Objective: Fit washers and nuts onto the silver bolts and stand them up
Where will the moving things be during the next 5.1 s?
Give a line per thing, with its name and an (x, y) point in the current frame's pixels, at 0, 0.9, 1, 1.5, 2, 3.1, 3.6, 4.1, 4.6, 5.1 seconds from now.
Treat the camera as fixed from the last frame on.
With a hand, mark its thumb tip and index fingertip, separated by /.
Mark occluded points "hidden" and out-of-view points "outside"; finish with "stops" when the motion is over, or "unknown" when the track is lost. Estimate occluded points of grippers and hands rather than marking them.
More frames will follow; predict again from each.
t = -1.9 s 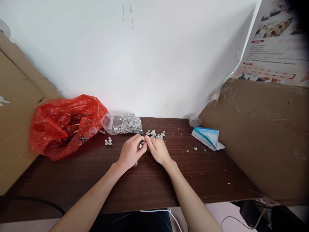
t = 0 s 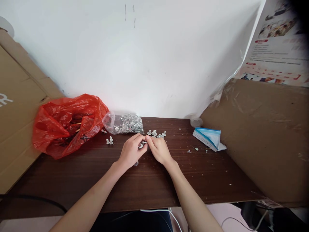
silver bolt with washer and nut: (144, 142) (144, 143) (144, 143) (144, 143) (143, 142) (140, 140) (141, 142) (137, 138) stops
left hand: (145, 143)/(145, 145) (145, 143)/(145, 145) (145, 143)/(145, 145) (145, 143)/(145, 145) (145, 142)/(144, 145) (142, 141)/(143, 140) (142, 143)/(144, 142) (138, 140)/(140, 139) stops
right hand: (146, 137)/(150, 147) (146, 137)/(150, 148) (146, 137)/(150, 148) (146, 137)/(151, 147) (146, 137)/(149, 146) (144, 139)/(144, 141) (144, 140)/(145, 146) (140, 136)/(142, 137) (141, 138)/(144, 142) (140, 139)/(143, 141)

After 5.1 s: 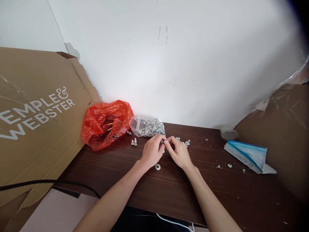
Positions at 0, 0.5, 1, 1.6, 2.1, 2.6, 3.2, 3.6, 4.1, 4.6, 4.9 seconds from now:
right hand: (164, 142)/(166, 144) (165, 141)/(166, 145) (165, 141)/(166, 145) (167, 140)/(172, 149) (167, 140)/(172, 150) (167, 140)/(172, 149) (166, 140)/(167, 142) (166, 142)/(165, 140) (165, 142)/(164, 142) (165, 142)/(165, 139) (167, 140)/(167, 144)

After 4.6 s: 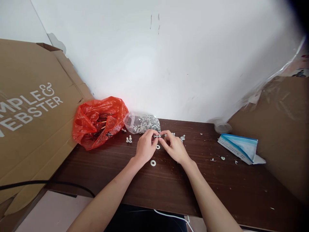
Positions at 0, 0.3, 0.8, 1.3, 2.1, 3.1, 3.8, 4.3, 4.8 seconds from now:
left hand: (156, 138)/(158, 136) (158, 139)/(160, 138) (159, 140)/(161, 139) (160, 140)/(161, 140) stops
right hand: (159, 138)/(159, 136) (161, 137)/(162, 141) (161, 137)/(163, 143) (161, 137)/(164, 143) (160, 138)/(165, 145) stops

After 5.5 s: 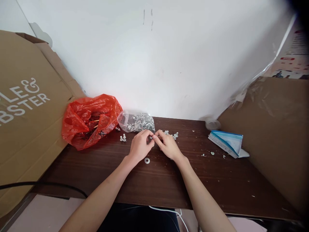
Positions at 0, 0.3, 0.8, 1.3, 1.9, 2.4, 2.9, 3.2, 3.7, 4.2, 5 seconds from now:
silver bolt with washer and nut: (150, 137) (152, 138) (154, 137) (152, 137) (152, 138) (157, 135) (156, 136) (157, 136) (157, 136) (156, 136) (155, 137)
left hand: (153, 139)/(153, 139) (154, 140)/(155, 139) (153, 140)/(154, 139) (153, 138)/(153, 138) (154, 140)/(155, 138) (157, 135)/(155, 130) (156, 136)/(156, 135) (156, 135)/(156, 135) (157, 137)/(156, 135) (157, 142)/(158, 134) (158, 141)/(159, 134)
right hand: (154, 136)/(156, 140) (154, 134)/(160, 143) (158, 132)/(156, 139) (155, 134)/(155, 139) (154, 135)/(155, 141) (159, 131)/(161, 140) (159, 131)/(161, 140) (159, 132)/(161, 141) (159, 132)/(160, 140) (158, 131)/(159, 140) (157, 133)/(157, 141)

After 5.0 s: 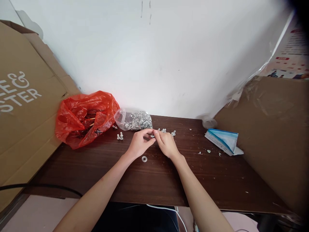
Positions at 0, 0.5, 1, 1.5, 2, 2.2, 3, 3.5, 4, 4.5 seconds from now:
left hand: (155, 139)/(156, 132) (153, 138)/(153, 138) (149, 136)/(150, 136) (150, 138)/(152, 137) stops
right hand: (154, 131)/(154, 140) (152, 132)/(155, 141) (151, 135)/(151, 134) (153, 132)/(155, 140) (153, 132)/(155, 141) (151, 134)/(152, 137) (151, 134)/(154, 140) (154, 132)/(156, 139) (153, 132)/(155, 140) (152, 134)/(153, 139)

